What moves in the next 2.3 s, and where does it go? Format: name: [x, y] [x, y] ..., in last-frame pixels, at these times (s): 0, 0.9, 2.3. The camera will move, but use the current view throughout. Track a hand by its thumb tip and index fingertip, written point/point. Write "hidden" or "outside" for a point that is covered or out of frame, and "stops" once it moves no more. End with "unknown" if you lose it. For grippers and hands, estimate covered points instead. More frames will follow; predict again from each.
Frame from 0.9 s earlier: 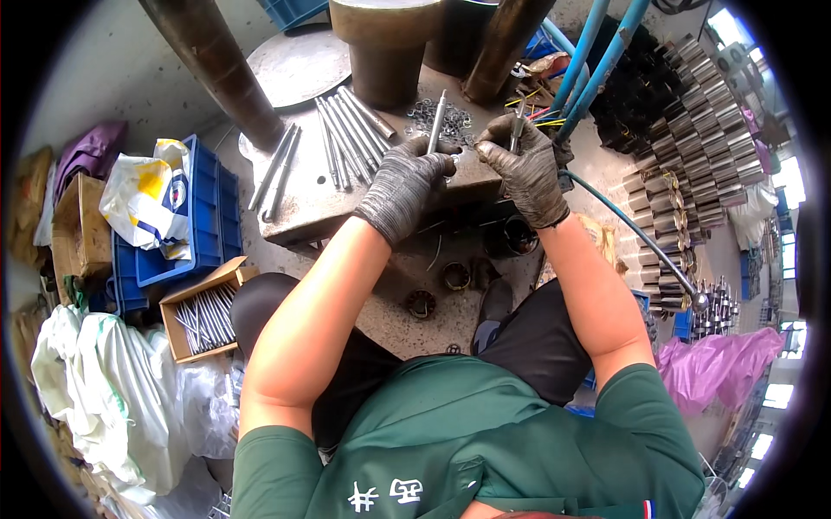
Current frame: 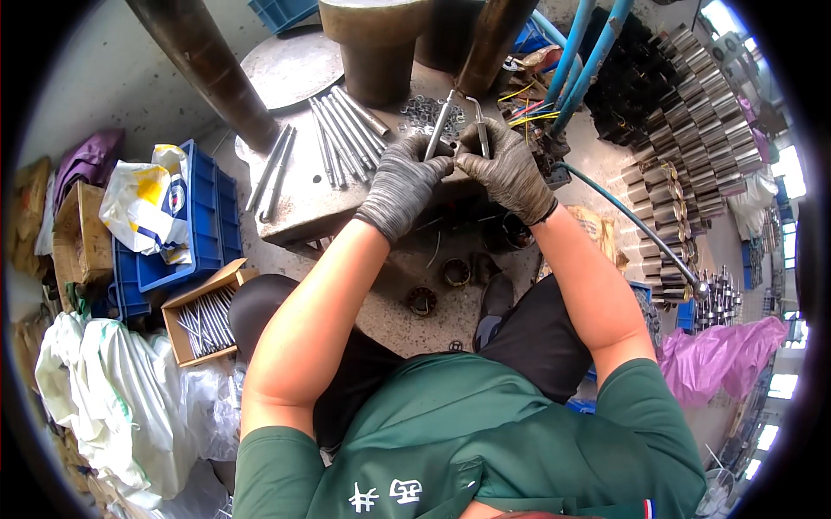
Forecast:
silver metal shaft: [439, 127] [386, 126] [410, 139]
left hand: [452, 160]/[450, 152] [414, 157]/[413, 156] [381, 167]/[389, 156]
right hand: [460, 158]/[464, 149] [481, 172]/[472, 122] [487, 160]/[474, 126]

